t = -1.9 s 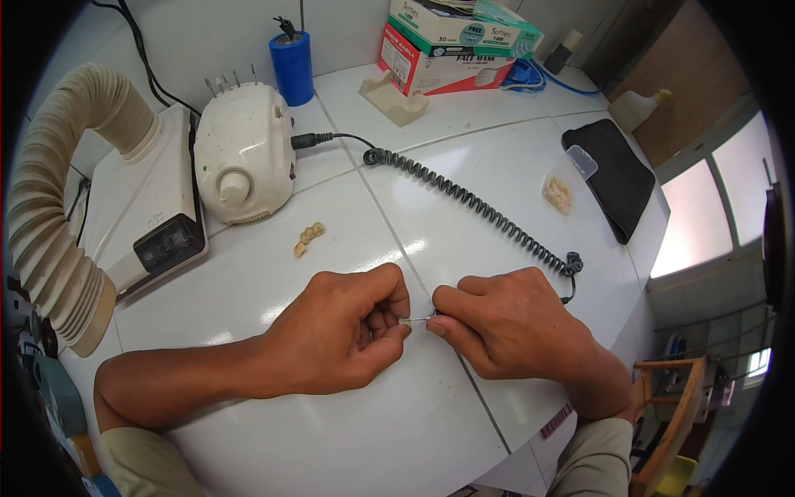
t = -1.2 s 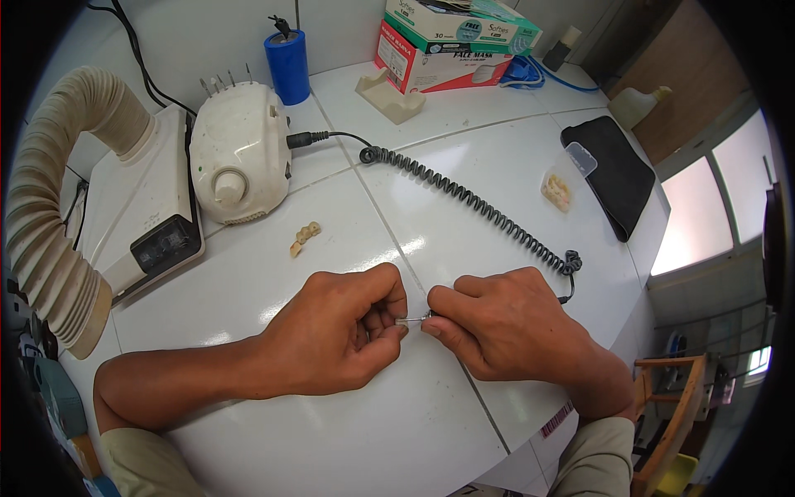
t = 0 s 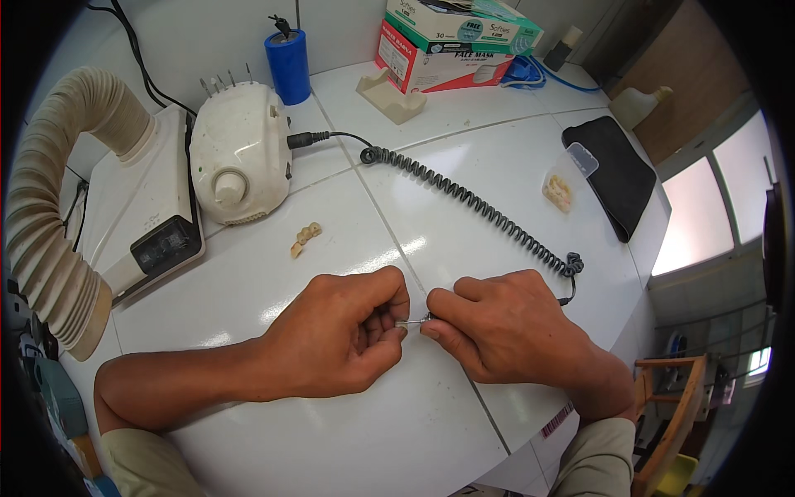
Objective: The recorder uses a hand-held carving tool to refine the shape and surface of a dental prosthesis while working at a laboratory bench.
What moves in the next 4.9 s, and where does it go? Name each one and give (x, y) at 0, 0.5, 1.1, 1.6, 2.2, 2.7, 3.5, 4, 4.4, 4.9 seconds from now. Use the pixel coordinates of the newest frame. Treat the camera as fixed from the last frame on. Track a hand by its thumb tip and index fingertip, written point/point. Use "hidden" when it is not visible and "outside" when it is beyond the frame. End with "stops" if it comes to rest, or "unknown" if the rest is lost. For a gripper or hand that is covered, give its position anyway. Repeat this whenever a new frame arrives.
rotary dental carving handpiece: (429, 318) (429, 319) (427, 287) (428, 292) (431, 297) (425, 308) stops
small white dental crown: (401, 324) (400, 321) (399, 314) (398, 307) (402, 301) (402, 310) stops
left hand: (397, 337)/(391, 322) (398, 338)/(390, 320) (389, 326)/(388, 312) (390, 312)/(392, 302) (393, 309)/(397, 301) (399, 319)/(390, 308) (401, 324)/(397, 312) stops
right hand: (426, 327)/(455, 321) (430, 325)/(459, 320) (439, 284)/(464, 299) (439, 288)/(466, 299) (437, 297)/(468, 306) (432, 310)/(461, 313) (431, 313)/(458, 312) stops

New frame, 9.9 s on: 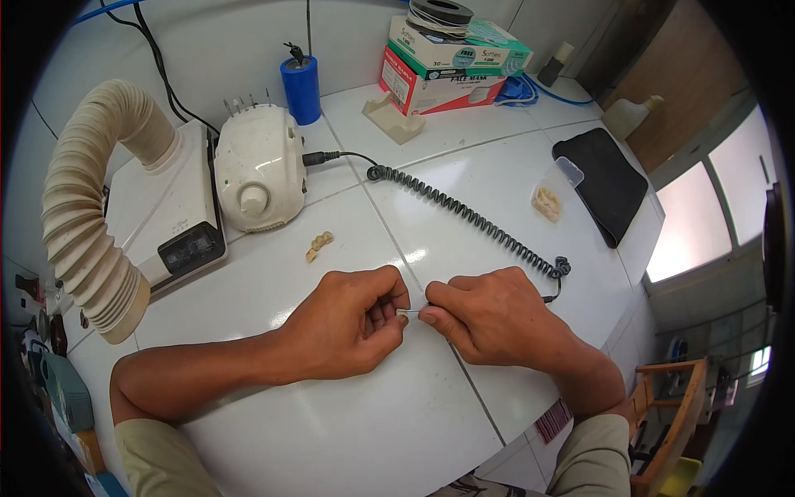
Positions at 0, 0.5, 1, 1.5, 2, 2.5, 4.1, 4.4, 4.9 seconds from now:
rotary dental carving handpiece: (425, 308) (428, 308) (455, 329) (448, 326) (454, 313) (448, 307) stops
right hand: (424, 313)/(447, 311) (428, 314)/(453, 310) (440, 332)/(455, 315) (441, 327)/(446, 315) (433, 329)/(459, 309) (430, 320)/(462, 312) stops

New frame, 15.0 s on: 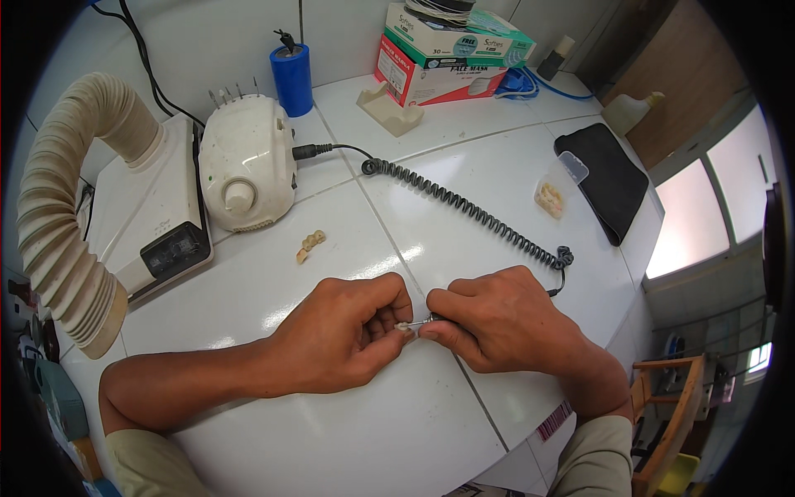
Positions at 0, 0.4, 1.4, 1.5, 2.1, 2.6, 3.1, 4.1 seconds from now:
rotary dental carving handpiece: (432, 319) (433, 318) (448, 308) (447, 309) (452, 326) (451, 322) (454, 322) (457, 326)
left hand: (403, 338)/(396, 324) (403, 337)/(397, 325) (401, 325)/(402, 318) (399, 324)/(402, 316) (403, 338)/(411, 331) (401, 336)/(415, 325) (405, 334)/(413, 323) (401, 336)/(407, 321)
right hand: (426, 330)/(453, 321) (425, 331)/(453, 321) (442, 319)/(470, 314) (440, 322)/(469, 314) (435, 336)/(456, 314) (433, 334)/(452, 309) (429, 329)/(461, 313) (434, 333)/(455, 315)

